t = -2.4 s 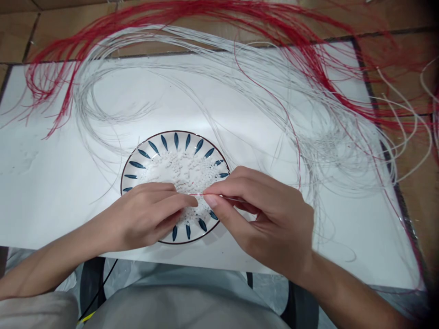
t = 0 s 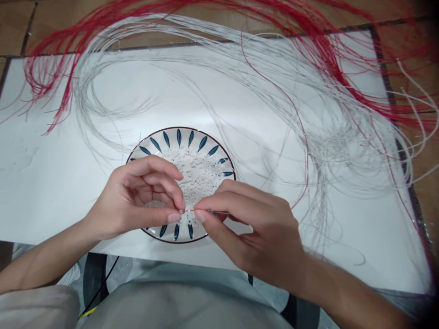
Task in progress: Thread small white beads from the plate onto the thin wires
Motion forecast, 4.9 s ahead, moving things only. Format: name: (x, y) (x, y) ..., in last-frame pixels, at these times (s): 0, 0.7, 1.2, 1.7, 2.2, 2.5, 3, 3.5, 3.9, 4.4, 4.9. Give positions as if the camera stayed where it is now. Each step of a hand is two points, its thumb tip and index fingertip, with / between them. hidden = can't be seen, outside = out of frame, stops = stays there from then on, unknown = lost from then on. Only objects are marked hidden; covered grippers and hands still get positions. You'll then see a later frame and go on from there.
thin red wire: (193, 210) (202, 198) (203, 201) (202, 201) (196, 205) stops
left hand: (181, 214)/(181, 180) (178, 210)/(194, 194) (190, 207)/(193, 211) (182, 207)/(183, 184) (180, 208)/(177, 182) (181, 208)/(178, 181) (183, 211)/(180, 182) (182, 212)/(179, 185) (180, 215)/(179, 193) (182, 209)/(184, 199) (185, 207)/(187, 201)
right hand: (203, 208)/(195, 218) (212, 196)/(202, 207) (215, 196)/(205, 211) (213, 199)/(207, 211) (206, 205)/(200, 215) (206, 204)/(199, 214) (205, 205)/(197, 215) (205, 205)/(197, 214) (206, 203)/(198, 214) (203, 206)/(195, 216) (206, 207)/(199, 220)

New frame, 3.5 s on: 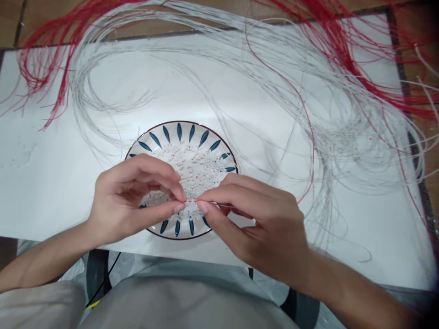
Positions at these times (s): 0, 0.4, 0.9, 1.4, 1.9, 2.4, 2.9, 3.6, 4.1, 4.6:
thin red wire: (196, 201) (196, 201) (194, 201) (195, 201) (214, 185) (211, 189) (211, 189) (202, 203) (200, 201) (198, 202)
left hand: (183, 209)/(179, 180) (181, 212)/(180, 189) (183, 206)/(185, 195) (185, 204)/(188, 197) (182, 198)/(191, 196) (187, 199)/(194, 198) (187, 197)/(195, 197) (180, 197)/(174, 164) (180, 198)/(174, 163) (182, 204)/(175, 167)
right hand: (207, 201)/(199, 211) (207, 200)/(199, 211) (205, 202)/(197, 213) (207, 203)/(200, 217) (230, 186)/(223, 202) (227, 189)/(219, 204) (227, 189)/(218, 203) (220, 203)/(217, 223) (218, 201)/(213, 219) (211, 206)/(206, 218)

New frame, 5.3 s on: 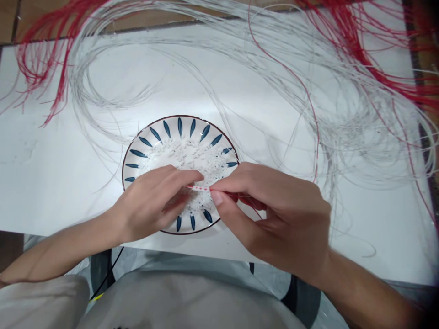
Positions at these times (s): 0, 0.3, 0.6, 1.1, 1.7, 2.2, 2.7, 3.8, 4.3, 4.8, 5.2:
left hand: (187, 191)/(202, 184) (185, 191)/(200, 181) (178, 191)/(195, 176) (180, 186)/(193, 173) (180, 192)/(174, 156) (183, 188)/(180, 159) (182, 192)/(178, 161) (184, 188)/(174, 148) (183, 194)/(173, 153) (181, 194)/(176, 153) (181, 196)/(179, 164)
right hand: (224, 188)/(217, 208) (224, 188)/(219, 208) (224, 188)/(220, 208) (224, 188)/(217, 208) (219, 192)/(216, 208) (219, 195)/(217, 211) (218, 195)/(216, 212) (216, 194)/(215, 212) (216, 192)/(212, 209) (216, 193)/(214, 209) (212, 192)/(207, 205)

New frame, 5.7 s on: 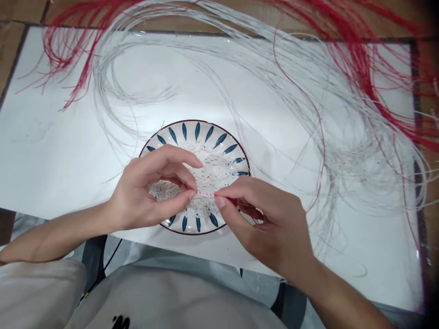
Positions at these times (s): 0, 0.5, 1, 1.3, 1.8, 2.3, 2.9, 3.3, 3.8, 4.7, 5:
thin red wire: (211, 195) (208, 203) (219, 182) (225, 179) (222, 182) (219, 185) (212, 197) stops
left hand: (196, 193)/(202, 166) (198, 196)/(207, 178) (191, 190)/(201, 178) (194, 197)/(196, 199) (195, 193)/(198, 198) (196, 190)/(204, 187) (195, 189)/(199, 184) (196, 190)/(200, 187) stops
right hand: (223, 195)/(219, 208) (207, 204)/(204, 201) (230, 187)/(227, 192) (236, 183)/(234, 189) (234, 184)/(230, 193) (231, 191)/(223, 194) (223, 199)/(217, 205) stops

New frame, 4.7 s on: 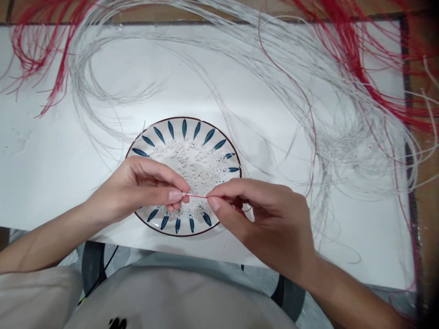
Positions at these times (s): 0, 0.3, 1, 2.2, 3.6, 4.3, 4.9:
thin red wire: (200, 196) (200, 197) (201, 196) (205, 189) (199, 192) stops
left hand: (185, 194)/(188, 190) (185, 195)/(188, 191) (189, 194)/(191, 191) (180, 186)/(195, 176) (179, 189)/(179, 157) (181, 193)/(181, 160) (180, 190)/(180, 165)
right hand: (212, 197)/(205, 206) (212, 198)/(205, 207) (210, 195)/(205, 206) (219, 189)/(212, 198) (211, 191)/(202, 199) (211, 193)/(202, 202) (210, 193)/(201, 202)

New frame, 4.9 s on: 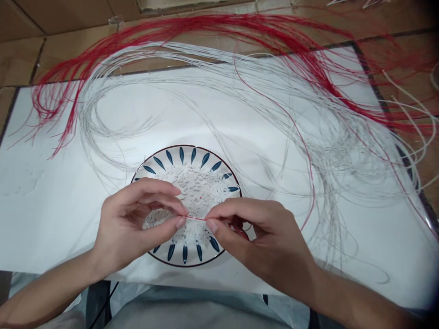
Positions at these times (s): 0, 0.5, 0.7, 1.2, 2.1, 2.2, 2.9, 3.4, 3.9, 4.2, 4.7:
left hand: (182, 218)/(179, 195) (183, 234)/(189, 210) (180, 223)/(191, 200) (178, 203)/(188, 191) (178, 204)/(190, 190) (177, 206)/(186, 187) (181, 220)/(180, 186) stops

